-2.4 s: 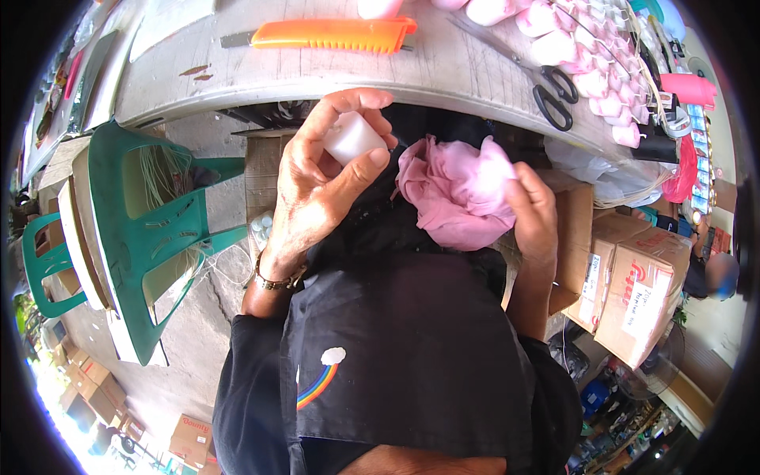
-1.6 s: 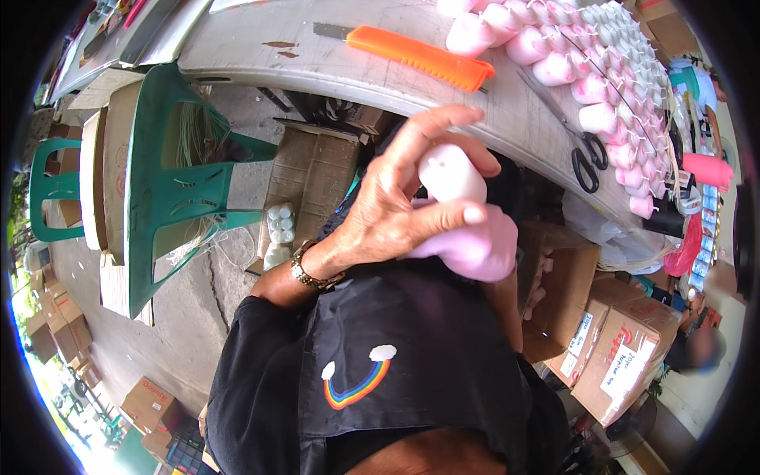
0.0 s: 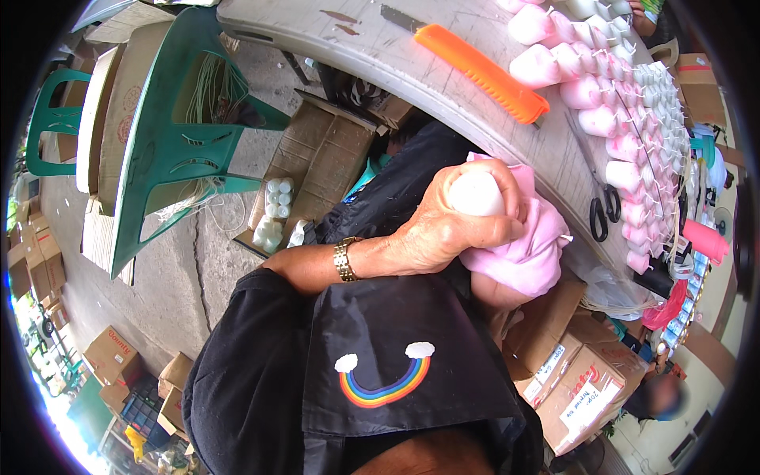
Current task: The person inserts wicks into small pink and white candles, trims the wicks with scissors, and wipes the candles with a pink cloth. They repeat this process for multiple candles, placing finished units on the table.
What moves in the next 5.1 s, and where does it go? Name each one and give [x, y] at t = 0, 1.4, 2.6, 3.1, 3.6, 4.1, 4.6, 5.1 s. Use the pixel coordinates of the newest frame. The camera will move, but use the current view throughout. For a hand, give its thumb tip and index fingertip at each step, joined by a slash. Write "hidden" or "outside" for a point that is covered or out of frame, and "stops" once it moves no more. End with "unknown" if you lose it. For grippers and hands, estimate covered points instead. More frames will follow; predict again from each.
small pale pink candle: [475, 195] [463, 225] [487, 218] [484, 221] [469, 197] [439, 190] [390, 180] [403, 196]
pink cloth: [522, 237] [453, 212] stops
black-handled scissors: [597, 190] [597, 190] [578, 249] [568, 236] [549, 209] [421, 227] [467, 245] [464, 231]
short piece of white wick: hidden hidden hidden hidden hidden hidden [435, 149] [453, 170]
left hand: [515, 237]/[509, 213] [475, 249]/[475, 215] [497, 229]/[496, 212] [498, 222]/[488, 209] [473, 213]/[483, 184] [416, 178]/[419, 156] [407, 154]/[470, 144] [408, 177]/[484, 166]
right hand: [526, 233]/[510, 196] [573, 217]/[596, 181] [556, 230]/[568, 218] [533, 222]/[535, 224] [530, 211]/[530, 197] [426, 265]/[411, 225] [477, 284]/[467, 234] [478, 271]/[459, 215]

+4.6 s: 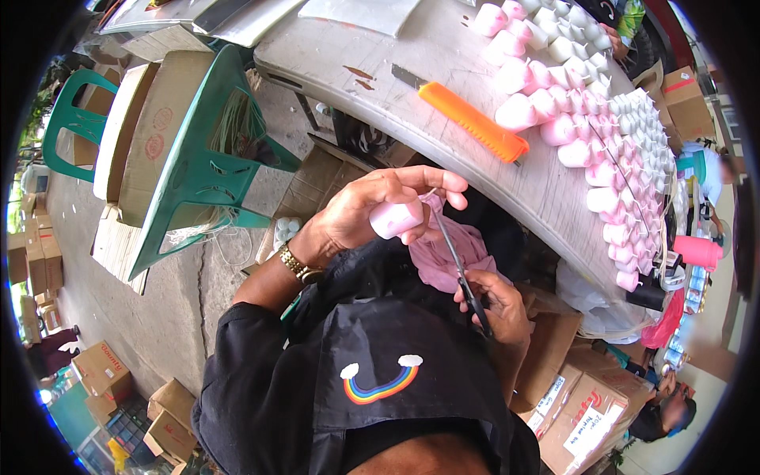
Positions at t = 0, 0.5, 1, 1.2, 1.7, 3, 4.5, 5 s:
small pale pink candle: [397, 217] [407, 231] [404, 228] [399, 225] [430, 215] [644, 342] [606, 228] [606, 228]
black-handled scissors: [463, 279] [460, 265] [456, 256] [491, 241] [559, 186] [563, 193] stops
short piece of white wick: [433, 191] [449, 209] [475, 183] [467, 179] [457, 145] [458, 135] hidden hidden
left hand: [411, 194]/[463, 187] [411, 214]/[475, 206] [410, 207]/[470, 198] [407, 201]/[458, 192] [434, 243]/[468, 158] [449, 204]/[479, 152] [477, 263]/[499, 262] [473, 248]/[489, 251]
right hand: [473, 312]/[464, 270] [472, 297]/[456, 251] [468, 293]/[450, 255] [484, 275]/[504, 234] [565, 221]/[574, 203] [646, 346]/[646, 358] [502, 263]/[501, 244] [496, 270]/[500, 261]

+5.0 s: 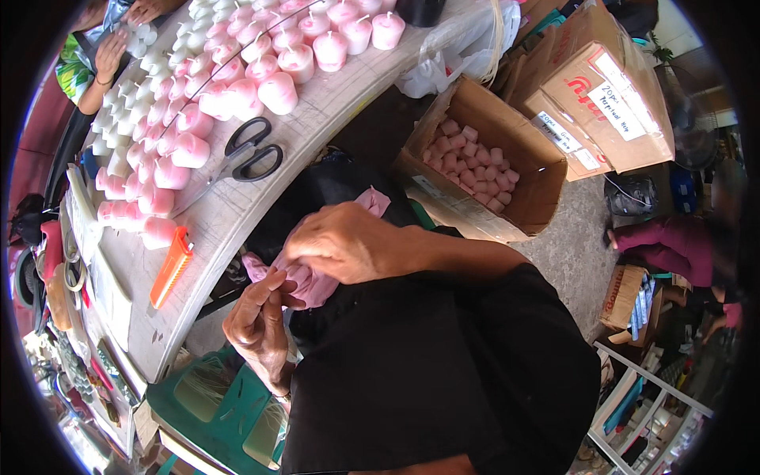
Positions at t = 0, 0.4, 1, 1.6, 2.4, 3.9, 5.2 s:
orange utility knife: [171, 268] [171, 268] [171, 268] [171, 268] [175, 276] [145, 322] [150, 300]
left hand: [272, 288]/[277, 271] [224, 294]/[222, 273] [186, 315]/[171, 297] [154, 279]/[134, 265] [190, 278]/[169, 262] [150, 336]/[133, 317] [122, 281]/[119, 275]
right hand: [303, 259]/[294, 254] [506, 46]/[502, 38] [456, 63]/[457, 60] [446, 71]/[448, 67] [489, 53]/[479, 37] [337, 127]/[319, 125] [347, 138]/[331, 136]

